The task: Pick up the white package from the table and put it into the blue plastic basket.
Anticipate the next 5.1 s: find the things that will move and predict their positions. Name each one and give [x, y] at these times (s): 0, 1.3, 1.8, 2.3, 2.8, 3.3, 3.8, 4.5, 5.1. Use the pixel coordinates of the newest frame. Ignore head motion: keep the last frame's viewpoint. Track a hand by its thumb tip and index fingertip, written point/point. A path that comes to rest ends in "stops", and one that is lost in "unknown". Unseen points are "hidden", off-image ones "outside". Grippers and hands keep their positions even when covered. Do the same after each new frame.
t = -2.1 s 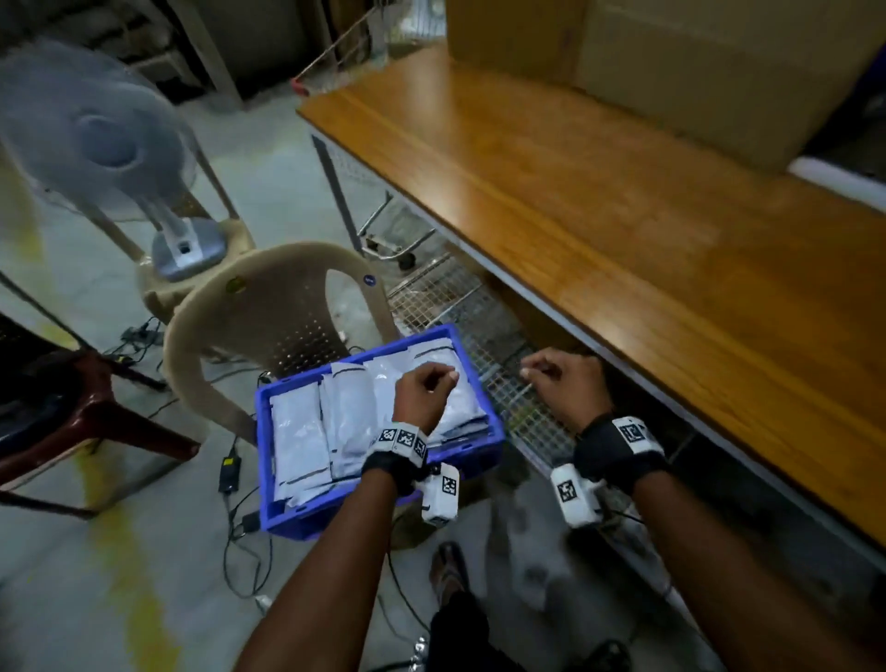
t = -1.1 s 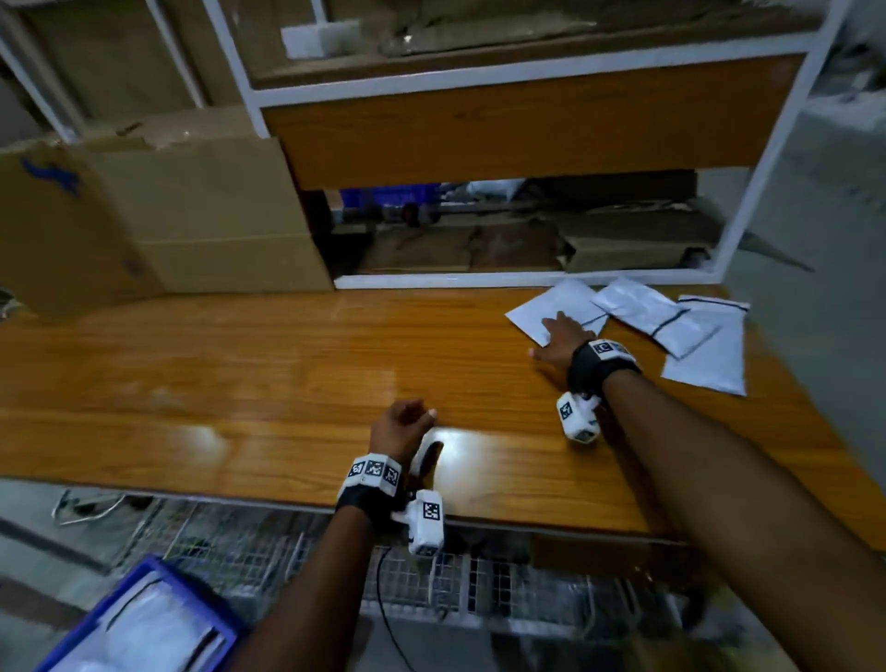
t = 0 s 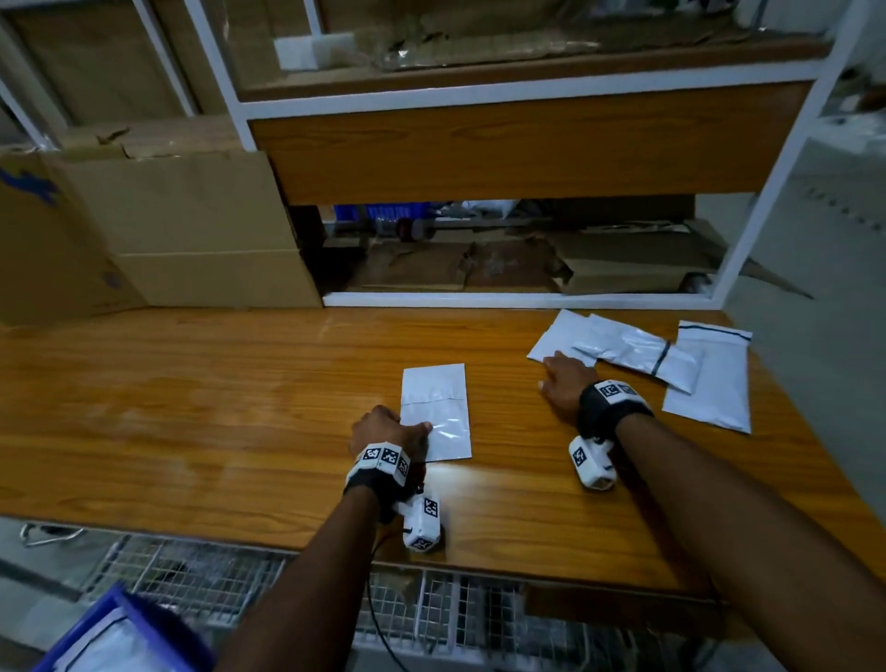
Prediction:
small glossy white package: [436, 410] [320, 447] [263, 480] [198, 504] outside outside outside outside hidden
small plain white package: [563, 339] [418, 437] [375, 457] [279, 477] [28, 583] outside outside outside outside
left hand: [435, 420]/[401, 427] [335, 449]/[297, 483] [286, 484]/[248, 514] [219, 533]/[218, 542] outside outside outside outside outside
right hand: [537, 382]/[544, 357] [430, 423]/[438, 417] [361, 477]/[406, 426] [286, 469]/[318, 456] [46, 586]/[90, 559] outside outside outside outside

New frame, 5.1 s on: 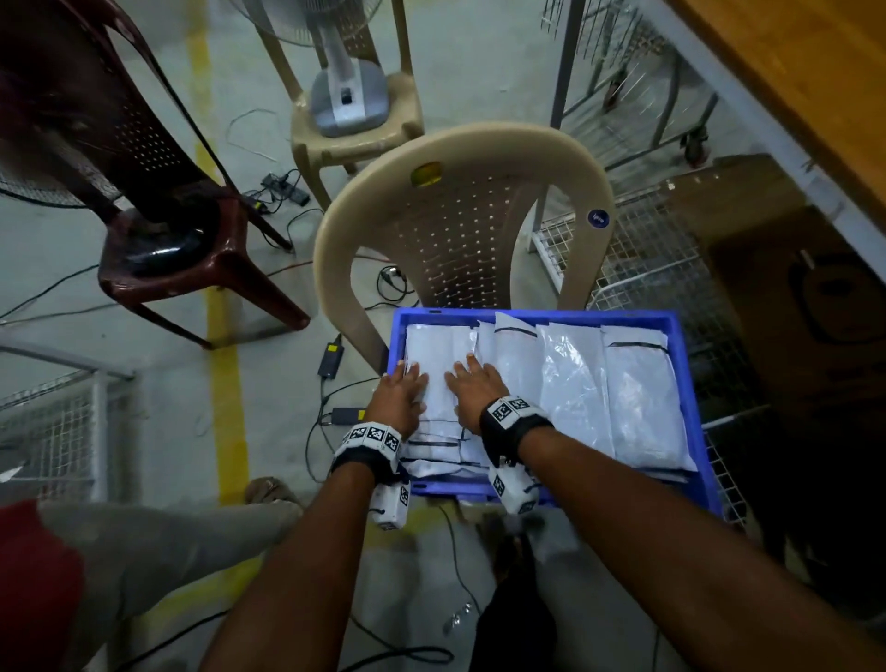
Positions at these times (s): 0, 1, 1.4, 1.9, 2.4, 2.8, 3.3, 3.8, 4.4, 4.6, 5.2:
crinkled white package with black stripe: hidden hidden hidden hidden hidden hidden hidden hidden outside outside [475, 383]
long white package with black stripe: hidden hidden hidden hidden hidden hidden outside outside outside outside [626, 382]
left hand: [419, 400]/[424, 370] outside outside unknown
right hand: [458, 402]/[448, 366] outside unknown

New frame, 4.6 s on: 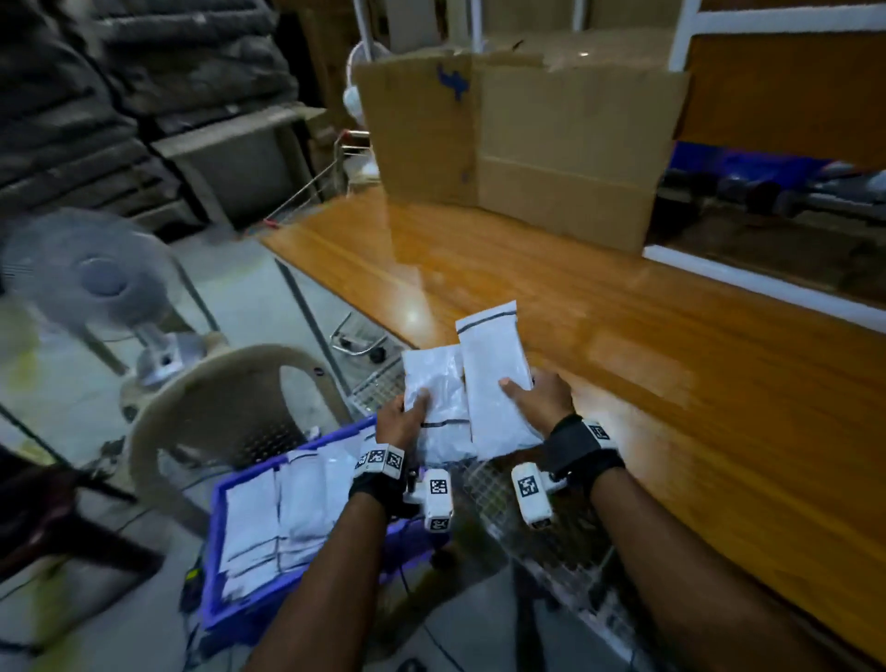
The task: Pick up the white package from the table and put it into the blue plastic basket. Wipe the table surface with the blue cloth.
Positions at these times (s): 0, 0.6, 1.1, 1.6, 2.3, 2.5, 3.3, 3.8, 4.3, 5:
crinkled white package with black stripe: [438, 403] [242, 486] [235, 506] [245, 503] [246, 510] [245, 510] [251, 497] [251, 497] [251, 497] hidden
long white package with black stripe: [497, 380] [354, 451] [308, 500] [336, 482] [355, 482] [353, 482] [349, 477] [349, 477] [349, 477] hidden
left hand: [431, 394]/[430, 413] [234, 482]/[235, 502] [232, 517]/[227, 526] [266, 529]/[258, 501] [267, 532]/[264, 492] [268, 530]/[263, 490] [287, 495]/[288, 493] [387, 439]/[389, 436] [619, 493]/[619, 483] outside/[842, 594]
right hand: [505, 381]/[509, 385] [350, 448]/[356, 455] [306, 488]/[321, 484] [335, 478]/[345, 465] [340, 508]/[335, 468] [341, 511]/[337, 466] [351, 473]/[361, 468] [440, 453]/[438, 453] [714, 542]/[721, 539] outside

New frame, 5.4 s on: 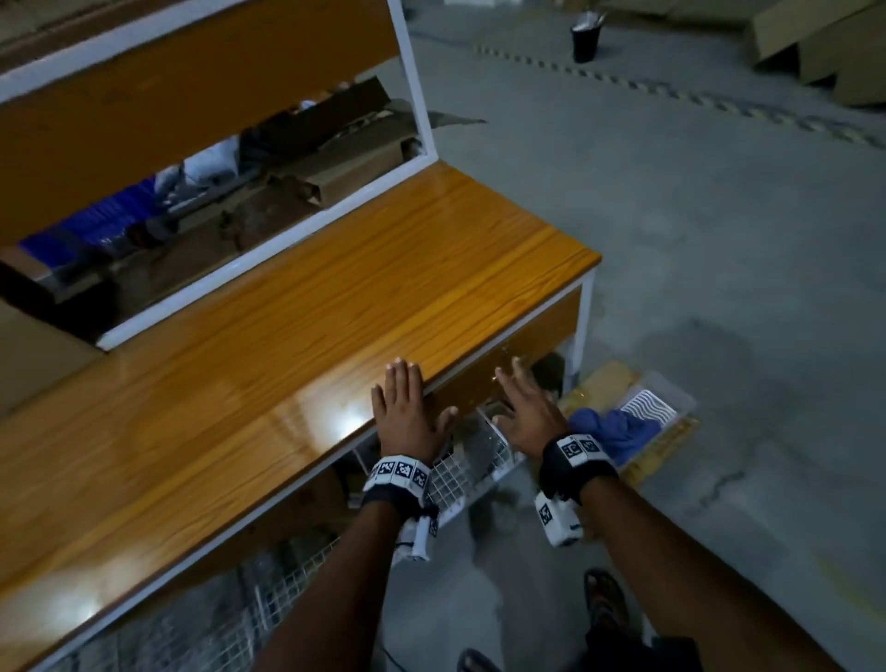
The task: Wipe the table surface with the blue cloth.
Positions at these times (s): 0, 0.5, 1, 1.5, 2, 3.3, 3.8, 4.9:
blue cloth: [613, 432] [613, 432] [606, 429] [632, 355] [426, 335] [217, 336] [274, 352] [260, 346]
left hand: [454, 404]/[410, 364] [496, 388]/[439, 354] [486, 385]/[438, 351] [486, 386]/[440, 352] [374, 342]/[410, 361] [133, 313]/[133, 309] [226, 402]/[201, 402] [131, 418]/[138, 424]
right hand: [496, 418]/[497, 367] [615, 440]/[628, 437] [626, 434]/[625, 424] [644, 343]/[651, 346] [444, 308]/[445, 307] [272, 255]/[278, 259] [312, 318]/[316, 287] [196, 398]/[206, 403]

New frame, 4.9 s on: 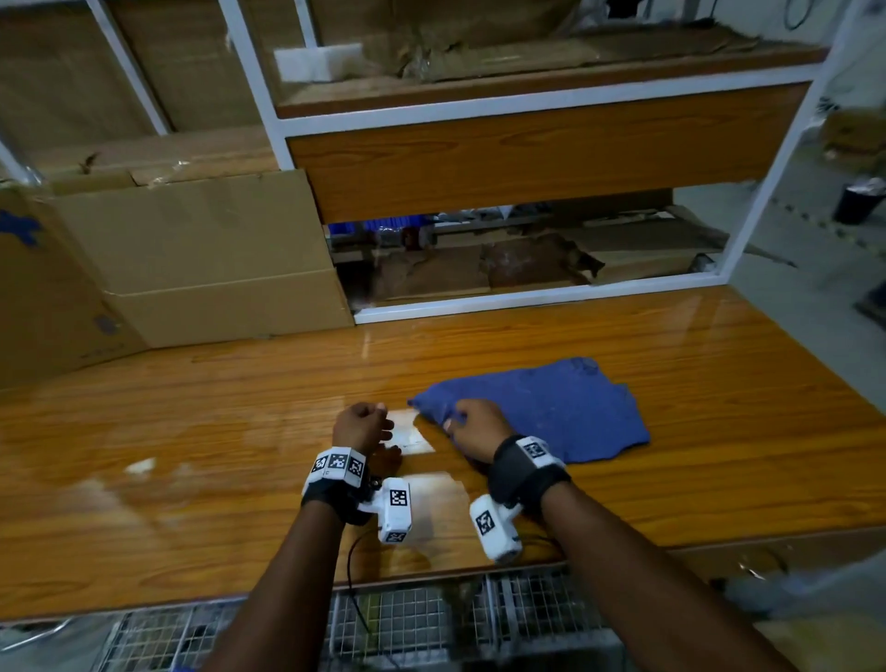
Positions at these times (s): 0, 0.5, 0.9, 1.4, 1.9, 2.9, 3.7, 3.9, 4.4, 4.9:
blue cloth: [543, 410] [581, 416] [589, 414] [583, 423] [598, 422] [612, 483] [775, 477] [851, 471] [849, 486] [838, 461]
left hand: [384, 407]/[387, 416] [489, 425]/[474, 416] [510, 461]/[473, 427] [551, 443]/[522, 435] [542, 432]/[516, 444] [497, 509]/[459, 478] [578, 511]/[542, 476] [631, 513]/[585, 475] [667, 494]/[627, 461] [695, 501]/[640, 466]
right hand: [453, 423]/[462, 434] [631, 408]/[677, 400] [554, 445]/[564, 403] [612, 406]/[614, 383] [578, 419]/[577, 384] [551, 502]/[552, 454] [709, 482]/[707, 452] [775, 472]/[782, 435] [789, 497]/[776, 463] [781, 470]/[769, 433]

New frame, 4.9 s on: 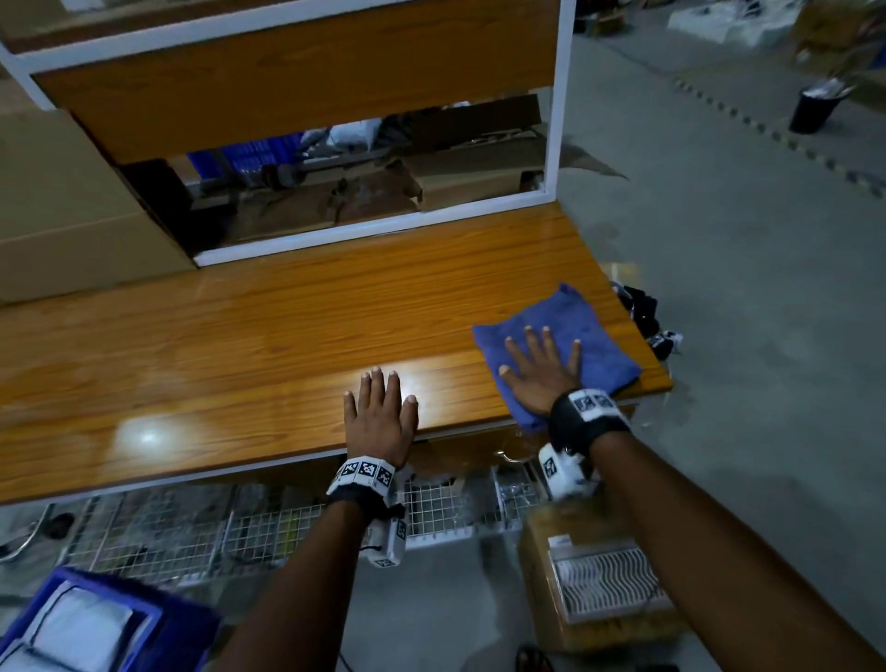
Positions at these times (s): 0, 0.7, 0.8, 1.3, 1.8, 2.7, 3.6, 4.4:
blue cloth: [556, 356] [484, 353] [484, 360] [536, 311] [557, 298] [561, 264] [544, 227] [451, 257]
left hand: [411, 397]/[393, 373] [393, 370]/[372, 353] [391, 361]/[363, 346] [398, 358]/[350, 334] [391, 320]/[342, 307] [399, 299]/[338, 288] [400, 285]/[341, 275] [337, 340]/[306, 312]
right hand: [503, 367]/[513, 337] [430, 370]/[444, 339] [430, 377]/[444, 345] [479, 315]/[504, 293] [499, 304]/[521, 282] [508, 261]/[535, 248] [501, 224]/[523, 214] [405, 270]/[420, 251]

